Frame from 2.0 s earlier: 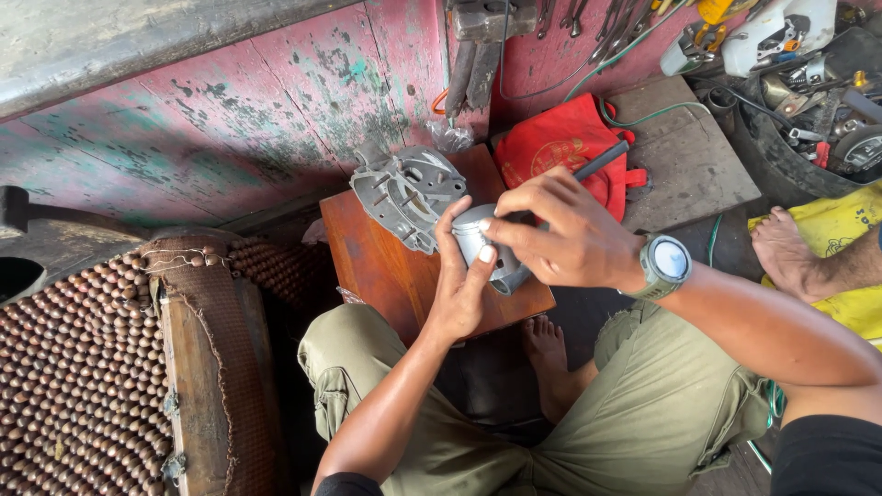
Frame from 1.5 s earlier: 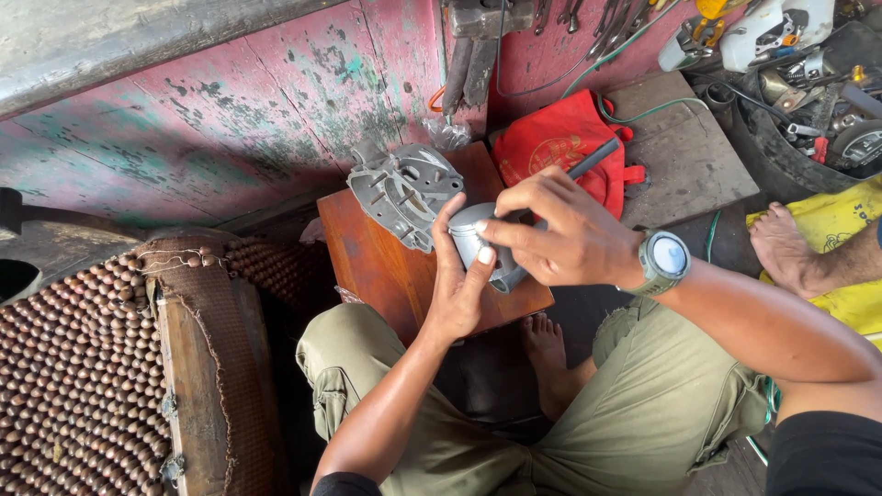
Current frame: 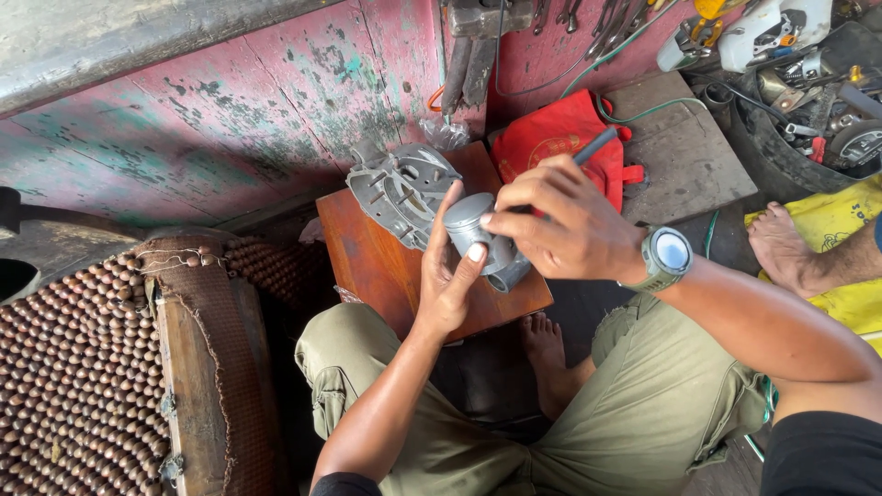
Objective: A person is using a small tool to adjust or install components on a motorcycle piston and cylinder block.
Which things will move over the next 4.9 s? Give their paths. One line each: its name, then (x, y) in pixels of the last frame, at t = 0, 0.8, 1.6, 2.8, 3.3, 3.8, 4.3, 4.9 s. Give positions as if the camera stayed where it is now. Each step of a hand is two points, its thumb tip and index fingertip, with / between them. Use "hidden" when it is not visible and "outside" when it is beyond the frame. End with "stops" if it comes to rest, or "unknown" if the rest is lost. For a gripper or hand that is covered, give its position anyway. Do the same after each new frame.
left hand: (476, 249)/(451, 185) (468, 250)/(448, 186) (459, 247)/(454, 190) (451, 245)/(457, 186) stops

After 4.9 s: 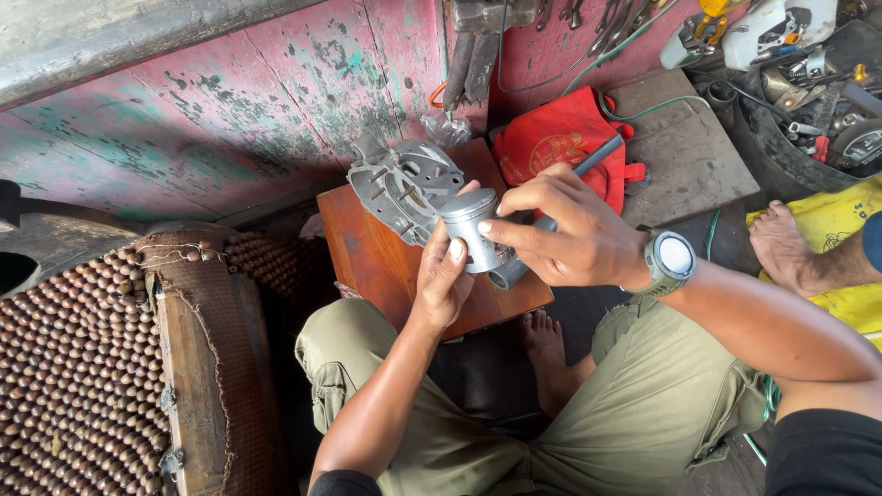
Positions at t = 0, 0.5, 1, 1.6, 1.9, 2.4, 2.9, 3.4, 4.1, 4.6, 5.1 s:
right hand: (514, 221)/(479, 229) (524, 207)/(485, 212) (520, 216)/(495, 215) (519, 212)/(500, 215) (515, 218)/(495, 226) (517, 213)/(501, 219) (511, 226)/(491, 235) (515, 213)/(496, 224) (517, 211)/(495, 221) (512, 216)/(489, 229) (506, 224)/(485, 233)

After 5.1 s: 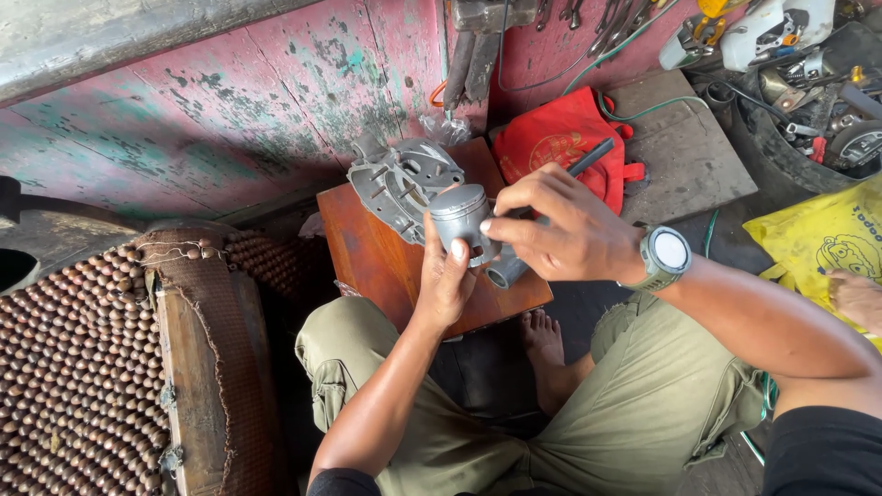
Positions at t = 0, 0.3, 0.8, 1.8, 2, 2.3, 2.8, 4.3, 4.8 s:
thin dark flat metal file: (587, 161) (588, 161) (596, 145) (594, 144) (593, 158) (590, 153) (593, 148) stops
left hand: (456, 242)/(453, 187) (446, 242)/(455, 203) (448, 236)/(463, 198) (449, 238)/(477, 213) (457, 238)/(478, 209) (464, 240)/(480, 211) (456, 233)/(459, 182) stops
right hand: (508, 221)/(486, 230) (509, 222)/(485, 233) (516, 207)/(494, 217) (512, 207)/(490, 215) (503, 220)/(485, 228) (508, 217)/(485, 225) (512, 206)/(485, 214) (521, 199)/(493, 210) (517, 209)/(487, 221)

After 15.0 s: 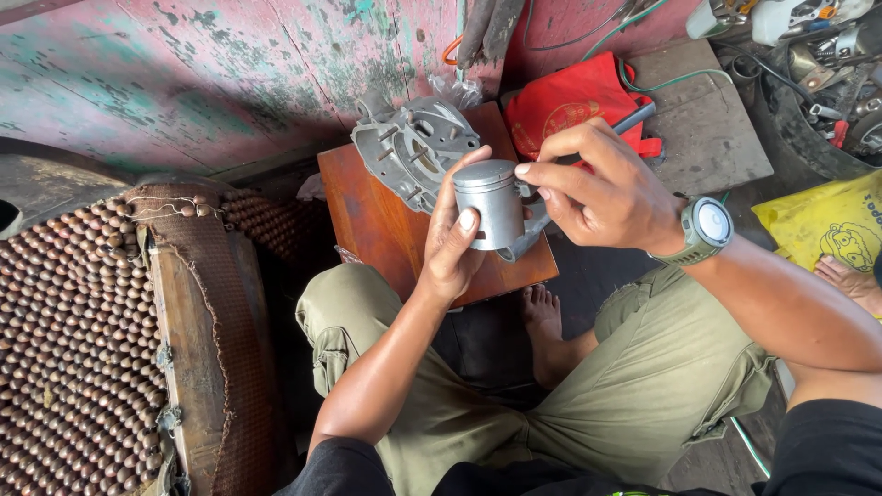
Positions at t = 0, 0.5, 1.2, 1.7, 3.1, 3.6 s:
silver metal piston: (489, 204) (490, 203) (493, 203) (486, 204) (482, 202) (469, 203)
thin dark flat metal file: (628, 123) (615, 137) (617, 141) (618, 132) (620, 135) (606, 139)
left hand: (470, 216)/(483, 147) (468, 213)/(481, 147) (470, 212)/(483, 148) (467, 216)/(480, 149) (463, 213)/(475, 148) (451, 211)/(465, 152)
right hand: (548, 182)/(518, 176) (537, 193)/(528, 195) (545, 192)/(529, 198) (543, 181)/(526, 188) (547, 179)/(516, 192) (533, 180)/(508, 186)

